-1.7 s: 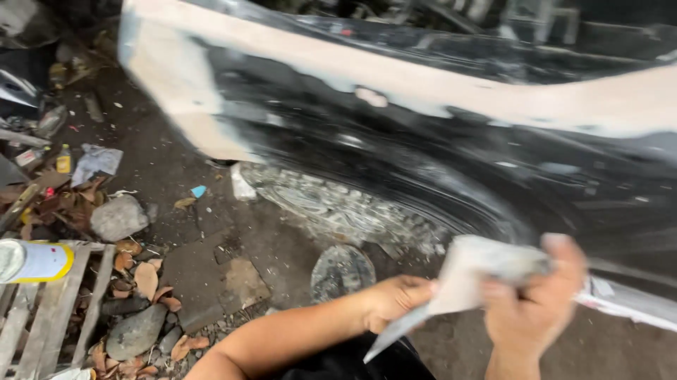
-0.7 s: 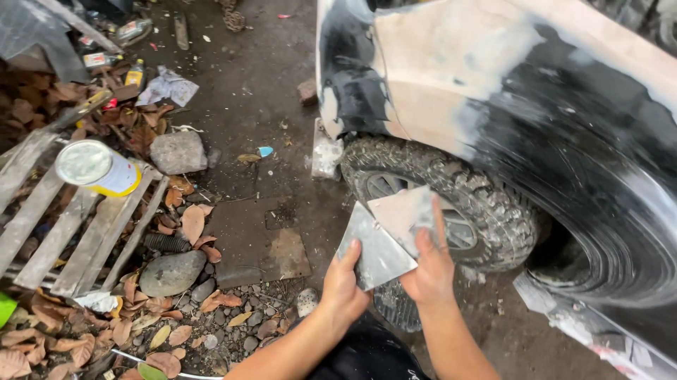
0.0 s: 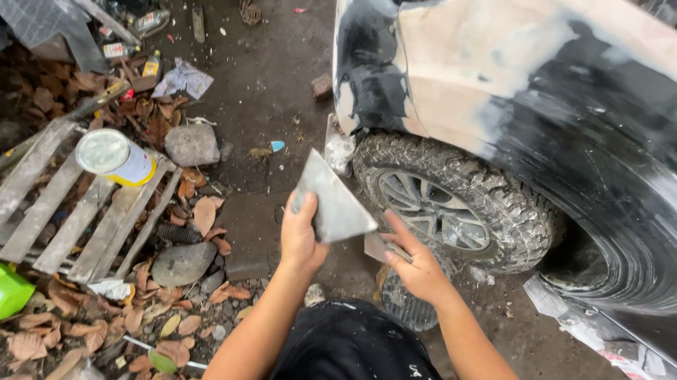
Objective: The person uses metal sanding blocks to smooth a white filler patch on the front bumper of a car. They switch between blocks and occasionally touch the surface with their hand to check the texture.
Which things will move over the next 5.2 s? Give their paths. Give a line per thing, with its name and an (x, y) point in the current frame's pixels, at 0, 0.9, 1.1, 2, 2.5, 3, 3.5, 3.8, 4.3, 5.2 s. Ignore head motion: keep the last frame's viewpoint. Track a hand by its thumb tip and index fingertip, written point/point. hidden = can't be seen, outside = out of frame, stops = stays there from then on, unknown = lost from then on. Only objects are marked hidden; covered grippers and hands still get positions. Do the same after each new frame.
large grey metal scraper plate: (332, 205) (306, 191) (302, 162) (250, 12) outside outside outside outside outside outside
small filler-stained metal scraper plate: (383, 247) (316, 239) (321, 207) (269, 28) outside outside outside outside outside outside
left hand: (317, 198)/(320, 187) (289, 178)/(300, 173) (283, 152)/(291, 148) (230, 5)/(240, 5) outside outside outside outside outside outside
right hand: (384, 256)/(379, 220) (331, 235)/(315, 162) (332, 203)/(315, 136) (276, 15)/outside outside outside outside outside outside outside

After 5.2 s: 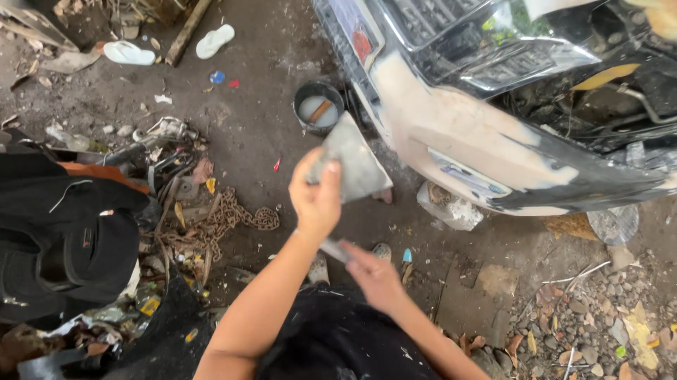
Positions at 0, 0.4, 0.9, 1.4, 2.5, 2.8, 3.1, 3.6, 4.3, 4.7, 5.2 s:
large grey metal scraper plate: (352, 161) (351, 170) (332, 206) (334, 225) (421, 171) (403, 147) (401, 143) (442, 136) (456, 146) stops
small filler-stained metal scraper plate: (334, 250) (349, 229) (371, 198) (367, 208) (405, 201) (430, 198) (516, 169) (667, 117) outside outside outside
left hand: (330, 168)/(323, 155) (345, 195)/(351, 171) (327, 190)/(347, 186) (333, 217)/(341, 208) (420, 157)/(418, 165) (406, 132)/(405, 143) (407, 128)/(404, 137) (439, 126)/(435, 132) (456, 132)/(450, 142) stops
right hand: (359, 253)/(356, 236) (344, 230)/(347, 201) (353, 222)/(346, 205) (370, 210)/(388, 183) (413, 192)/(415, 193) (443, 203)/(443, 201) (528, 177)/(525, 167) (658, 129)/(653, 120) outside outside outside

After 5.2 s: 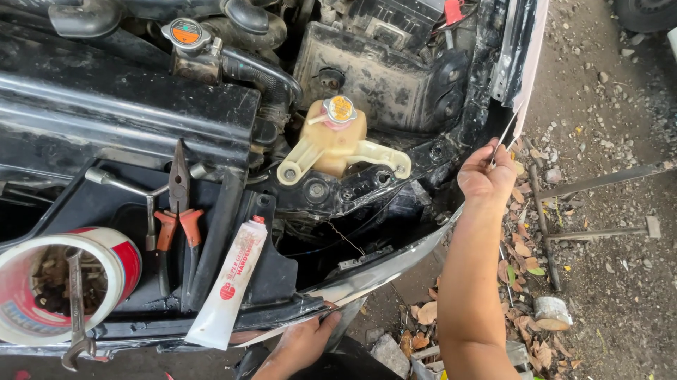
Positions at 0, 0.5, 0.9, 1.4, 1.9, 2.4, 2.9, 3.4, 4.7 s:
large grey metal scraper plate: (346, 321) (346, 321) (355, 318) (399, 362) (420, 337) (408, 312) stops
small filler-stained metal scraper plate: (502, 140) (493, 135) (486, 191) (447, 312) (506, 151) (503, 143) (506, 137) (508, 136) (509, 118)
left hand: (336, 315)/(333, 309) (337, 315)/(334, 310) (345, 317)/(344, 305) (395, 321)/(404, 325) (400, 301)/(403, 299) (386, 285)/(390, 286) (386, 284)/(390, 286) (386, 284)/(391, 285) (386, 280)/(389, 279)
right hand: (506, 144)/(499, 140) (495, 146)/(488, 143) (484, 205)/(483, 194) (461, 322)/(463, 291) (493, 165)/(501, 171) (489, 155)/(495, 158) (494, 149)/(501, 152) (498, 151)/(505, 153) (502, 140)/(510, 140)

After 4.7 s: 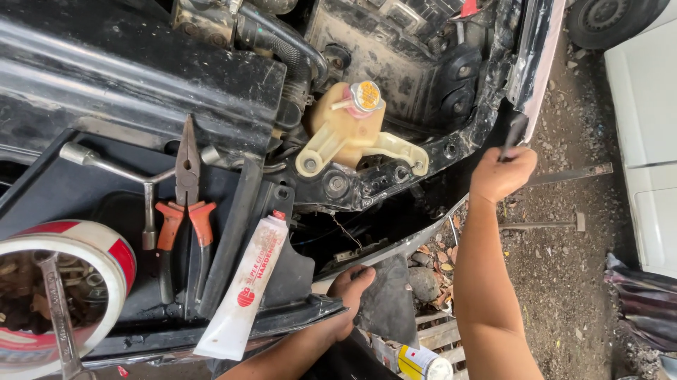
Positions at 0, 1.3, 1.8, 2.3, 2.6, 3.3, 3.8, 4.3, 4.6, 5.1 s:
large grey metal scraper plate: (386, 301) (430, 362) outside outside outside outside outside outside outside outside
small filler-stained metal scraper plate: (513, 135) hidden outside outside outside outside hidden hidden hidden outside
left hand: (369, 271)/(369, 270) (399, 377)/(408, 355) outside outside outside outside outside outside outside outside

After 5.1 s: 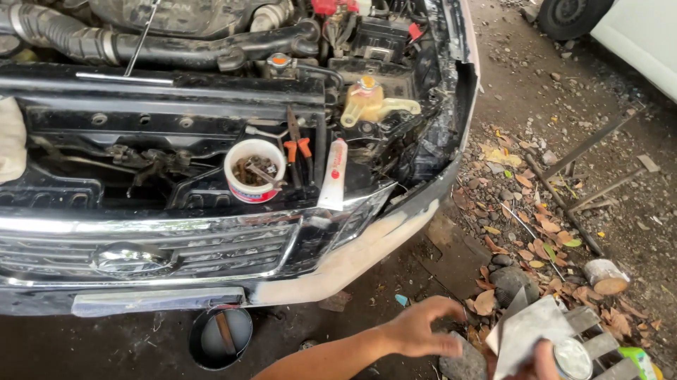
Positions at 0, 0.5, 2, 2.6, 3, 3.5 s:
large grey metal scraper plate: (514, 312) (476, 334) (473, 316) (473, 343) (464, 347) (468, 357)
small filler-stained metal scraper plate: (532, 336) (478, 324) hidden (440, 291) (445, 295) (480, 324)
left hand: (457, 351)/(459, 323) (496, 355)/(489, 291) (469, 311)/(464, 291) (443, 300)/(446, 285) (443, 288)/(441, 282) (484, 316)/(473, 274)
right hand: (531, 363)/(519, 346) (482, 335)/(477, 320) (458, 335)/(455, 321) (493, 339)/(503, 305) (468, 349)/(467, 327) (471, 338)/(467, 334)

